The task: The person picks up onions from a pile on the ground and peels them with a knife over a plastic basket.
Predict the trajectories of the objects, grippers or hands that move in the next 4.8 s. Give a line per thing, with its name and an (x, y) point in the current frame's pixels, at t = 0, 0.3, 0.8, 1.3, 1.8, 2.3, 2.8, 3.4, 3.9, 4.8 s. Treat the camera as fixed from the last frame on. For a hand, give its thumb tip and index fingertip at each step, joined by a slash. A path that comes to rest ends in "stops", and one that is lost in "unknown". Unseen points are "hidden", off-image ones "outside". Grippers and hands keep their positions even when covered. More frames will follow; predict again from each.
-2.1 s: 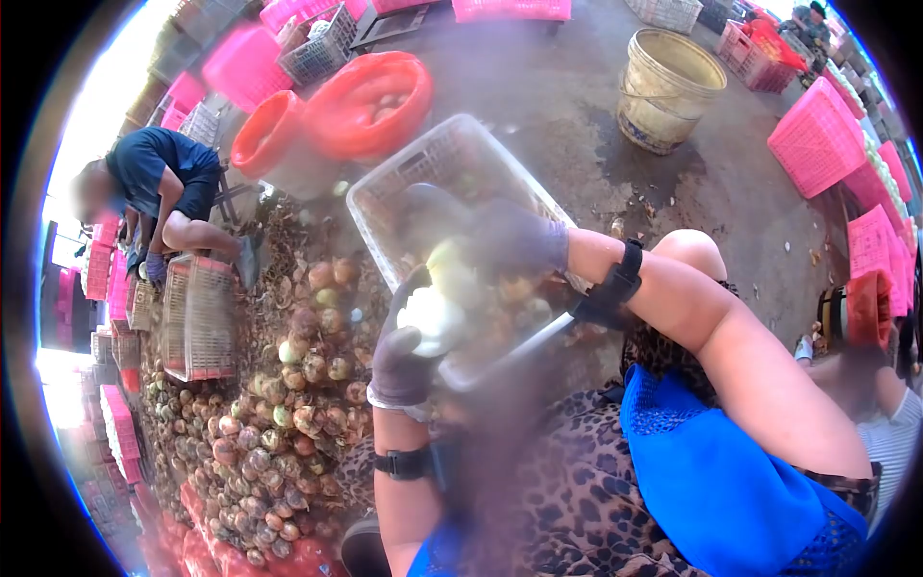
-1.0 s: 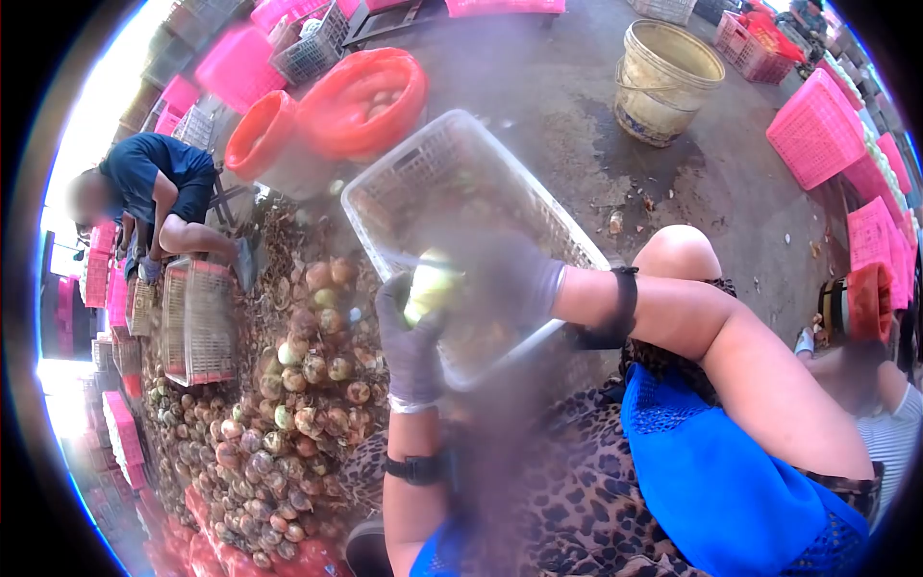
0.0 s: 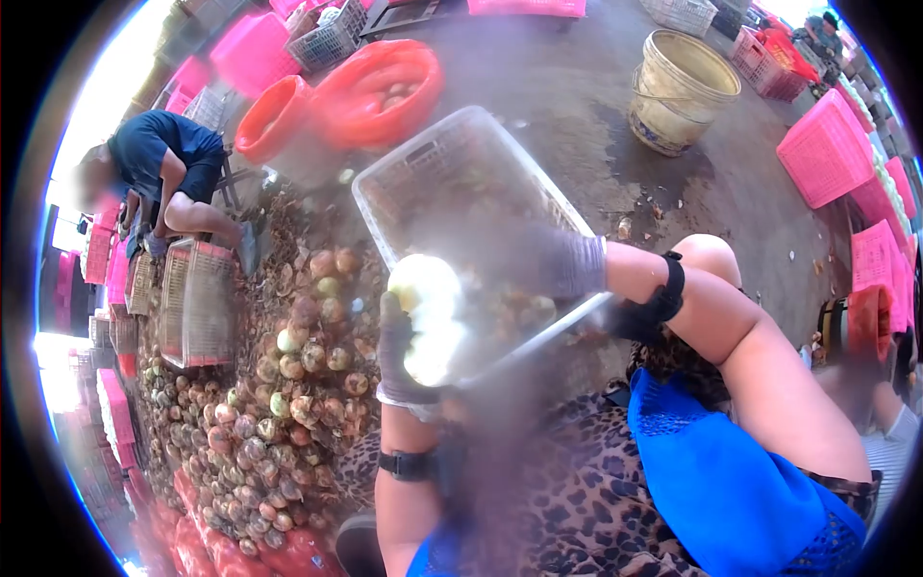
small knife: hidden hidden hidden hidden hidden hidden hidden (485, 227) (458, 288) (359, 280)
white split onion: (428, 314) (427, 315) (436, 318) (426, 300) (427, 296) (410, 279) (399, 269) hidden hidden hidden
left hand: (378, 294)/(435, 271) (369, 294)/(430, 270) (387, 286)/(440, 270) (379, 283)/(425, 265) (384, 277)/(415, 252) (370, 268)/(394, 242) (359, 256)/(383, 233) (243, 323)/(263, 315) (322, 369)/(326, 374) (309, 308)/(317, 284)
right hand: (470, 268)/(472, 271) (481, 280)/(490, 289) (477, 291)/(500, 323) (505, 284)/(511, 281) (504, 331)/(514, 327) (503, 282)/(504, 277) (512, 238)/(514, 245) (505, 271)/(510, 268) (481, 305)/(471, 289) (363, 317)/(371, 302)

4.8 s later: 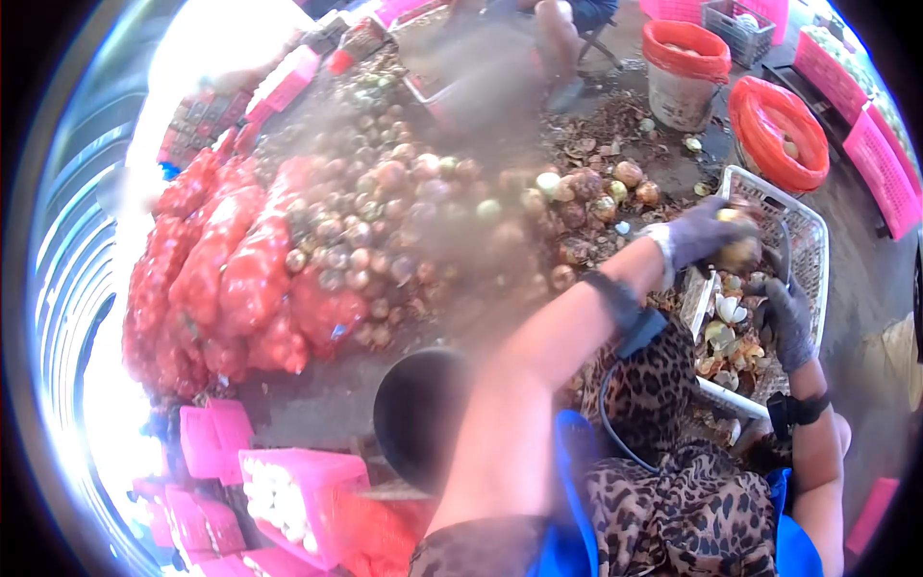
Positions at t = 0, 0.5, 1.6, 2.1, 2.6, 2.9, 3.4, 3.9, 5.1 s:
small knife: (785, 257) (815, 314) (780, 308) (802, 325) (838, 305) (846, 309) (820, 308) (784, 298) (791, 298)
yellowish onion: (737, 241) (786, 271) (770, 276) (792, 295) (791, 317) (792, 317) (826, 290) (795, 295) (784, 257)
left hand: (750, 226)/(747, 216) (799, 284)/(798, 265) (778, 280)/(773, 260) (804, 292)/(807, 268) (805, 297)/(804, 299) (798, 324)/(793, 291) (833, 285)/(822, 272) (802, 323)/(800, 272) (786, 247)/(789, 240)
right hand: (772, 277)/(761, 270) (809, 317)/(807, 315) (789, 335)/(787, 336) (782, 352)/(776, 366) (822, 310)/(815, 297) (833, 310)/(826, 298) (812, 317)/(809, 286) (792, 324)/(808, 280) (786, 324)/(793, 294)

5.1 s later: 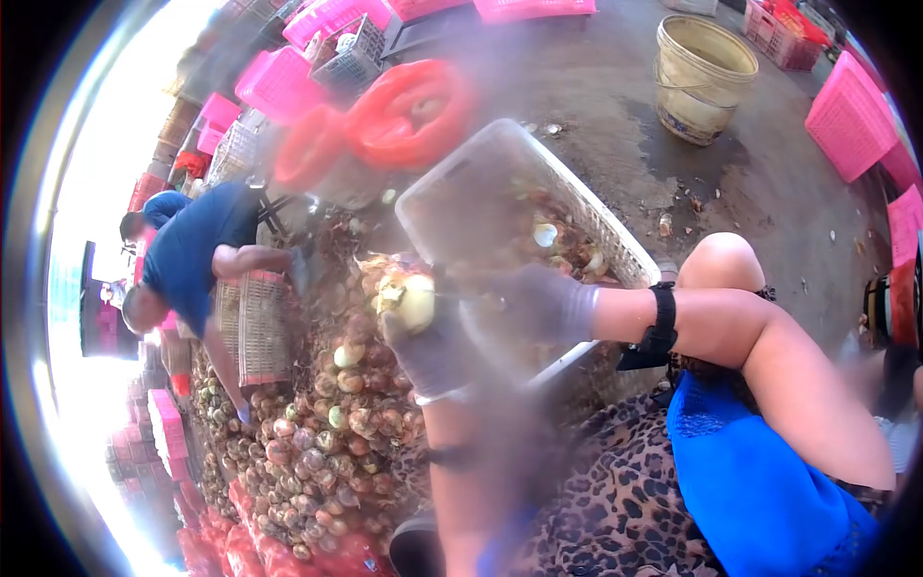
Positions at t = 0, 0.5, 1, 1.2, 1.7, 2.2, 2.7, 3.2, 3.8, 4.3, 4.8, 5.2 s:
small knife: (464, 297) (456, 304) (477, 270) (483, 258) (497, 228) (522, 221) hidden hidden hidden hidden hidden hidden
yellowish onion: (408, 300) (406, 296) (438, 283) (457, 283) (493, 275) (506, 255) (506, 269) (512, 265) (507, 302) (484, 282) (471, 299) (436, 169)
left hand: (384, 314)/(409, 268) (371, 318)/(415, 270) (410, 299)/(446, 260) (433, 305)/(473, 257) (517, 291)/(481, 247) (528, 283)/(468, 250) (510, 299)/(484, 257) (522, 300)/(488, 251) (469, 289)/(464, 265) (512, 296)/(493, 254) (476, 317)/(489, 275) (427, 170)/(441, 166)
right hand: (485, 320)/(466, 287) (482, 316)/(466, 272) (478, 286)/(470, 276) (492, 246)/(494, 271) (504, 253)/(504, 273) (507, 250)/(505, 248) (504, 252)/(509, 253) (505, 267)/(510, 253) (507, 279)/(509, 271) (506, 272)/(496, 253) (524, 284)/(510, 258) (536, 258)/(538, 243)

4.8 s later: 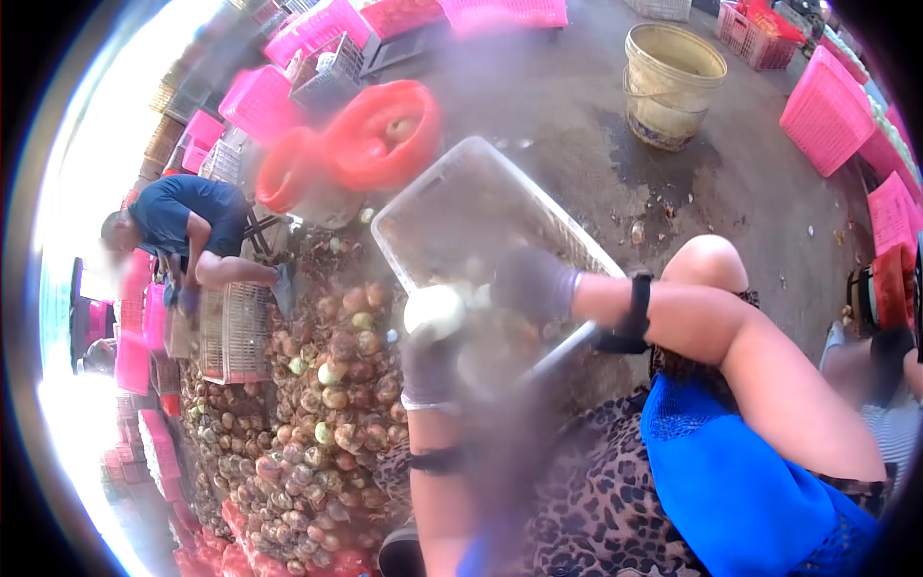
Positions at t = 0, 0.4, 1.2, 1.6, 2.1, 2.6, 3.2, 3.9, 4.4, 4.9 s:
small knife: hidden hidden (481, 297) (472, 298) (366, 278) (455, 297) (434, 316) (449, 319) (434, 295) (434, 305)
yellowish onion: (434, 313) (400, 192) hidden hidden hidden hidden hidden hidden hidden hidden
orange-brown onion: hidden hidden (395, 411) (388, 382) (393, 304) (406, 309) (389, 318) (414, 336) (453, 334) (453, 320)
left hand: (438, 330)/(452, 290) (391, 194)/(406, 188) (381, 399)/(370, 397) (378, 380)/(381, 370) (357, 302)/(362, 290) (394, 330)/(401, 288) (404, 327)/(376, 294) (386, 345)/(408, 309) (409, 328)/(452, 298) (454, 336)/(452, 294)
right hand: (490, 297)/(477, 272) (500, 272)/(503, 257) (495, 315)/(487, 296) (483, 320)/(481, 306) (410, 314)/(409, 310) (462, 311)/(465, 301) (484, 323)/(485, 320) (486, 360)/(476, 355) (459, 312)/(448, 289) (475, 256)/(476, 257)

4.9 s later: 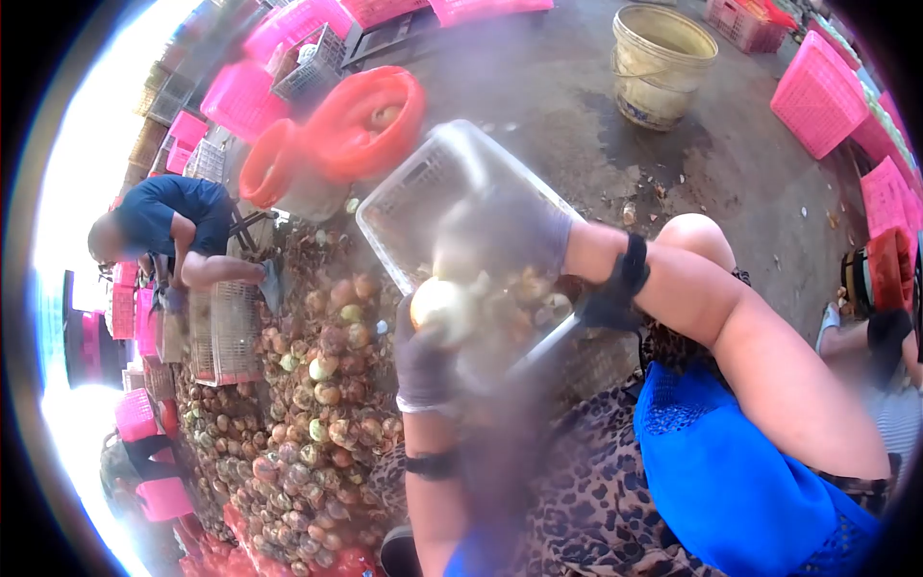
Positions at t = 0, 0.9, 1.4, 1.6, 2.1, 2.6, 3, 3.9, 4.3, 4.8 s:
small knife: (421, 294) (422, 312) hidden hidden hidden hidden hidden hidden (469, 229) (451, 287)
orange-brown onion: (441, 309) (425, 294) (448, 310) (401, 325) (444, 279) (458, 317) (481, 304) (382, 191) hidden hidden
left hand: (442, 326)/(439, 281) (448, 311)/(414, 264) (444, 329)/(447, 280) (416, 353)/(400, 293) (454, 301)/(401, 266) (413, 300)/(404, 282) (470, 337)/(445, 282) (361, 210)/(383, 195) (302, 379)/(310, 370) (421, 390)/(405, 385)
right hand: (462, 241)/(464, 242) (463, 303)/(432, 260) (504, 286)/(480, 260) (485, 281)/(488, 273) (451, 273)/(452, 278) (473, 311)/(460, 304) (486, 304)/(482, 297) (484, 230)/(479, 225) (484, 273)/(484, 270) (463, 314)/(469, 308)

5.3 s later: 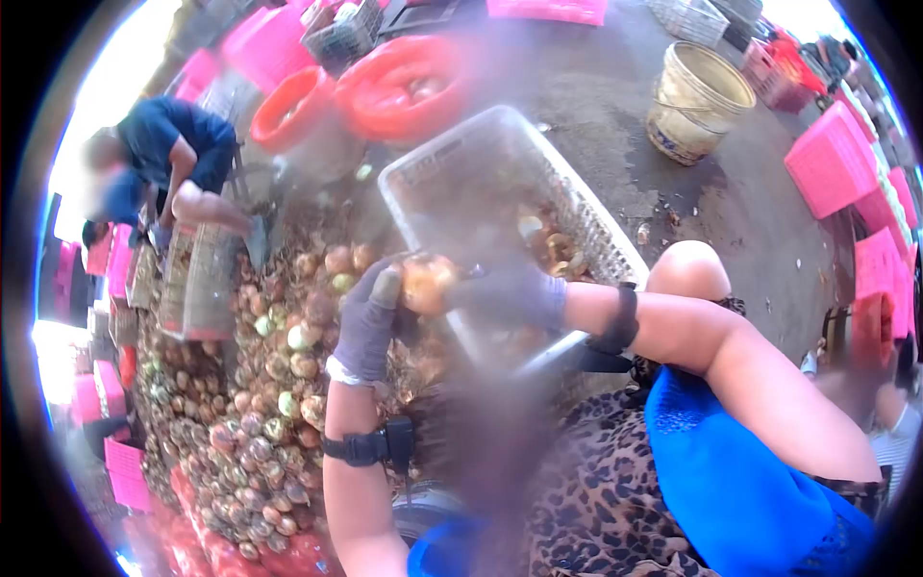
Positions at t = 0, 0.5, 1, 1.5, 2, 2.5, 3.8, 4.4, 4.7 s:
small knife: (464, 274) (469, 290) (469, 294) (493, 305) (483, 263) (508, 204) (481, 283) (466, 244) (460, 229)
orange-brown onion: (427, 283) (453, 285) (447, 298) (450, 325) (504, 309) (495, 291) (444, 266) (457, 255) (480, 258)
left hand: (393, 268)/(414, 262) (470, 292)/(448, 250) (449, 306)/(441, 270) (384, 321)/(437, 296) (489, 279)/(484, 261) (470, 297)/(459, 268) (456, 285)/(441, 238) (456, 277)/(437, 248) (499, 286)/(470, 241)
right hand: (444, 299)/(433, 268) (507, 319)/(503, 299) (505, 315)/(504, 309) (536, 304)/(533, 300) (512, 290)/(502, 277) (531, 232)/(525, 225) (514, 293)/(503, 249) (503, 271)/(479, 260) (496, 261)/(469, 240)

